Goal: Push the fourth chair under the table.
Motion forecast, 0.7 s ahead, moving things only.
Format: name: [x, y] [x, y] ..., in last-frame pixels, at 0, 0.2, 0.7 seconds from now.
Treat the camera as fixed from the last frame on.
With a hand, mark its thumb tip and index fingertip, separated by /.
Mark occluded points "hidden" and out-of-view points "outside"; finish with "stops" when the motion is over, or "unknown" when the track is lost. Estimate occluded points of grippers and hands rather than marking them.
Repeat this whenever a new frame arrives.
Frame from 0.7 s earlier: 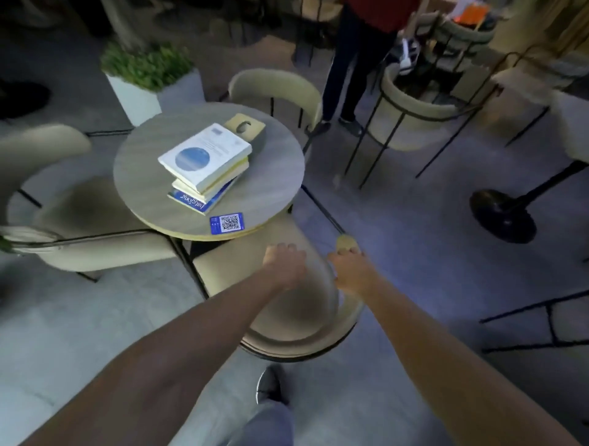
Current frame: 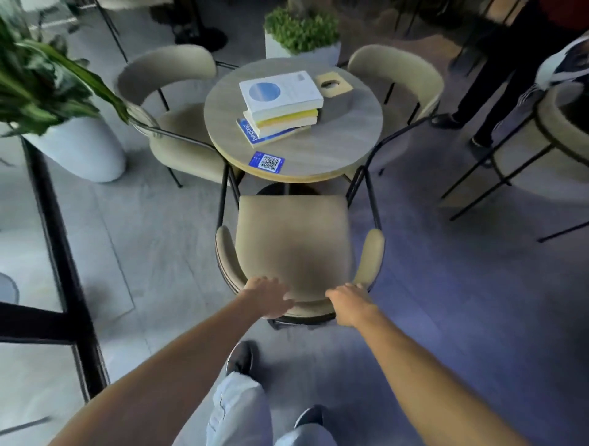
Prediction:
beige padded chair with black metal frame: [296, 253] [298, 257] [300, 266]
left hand: [295, 299]/[284, 290] [293, 312]/[282, 299] [291, 323]/[281, 312]

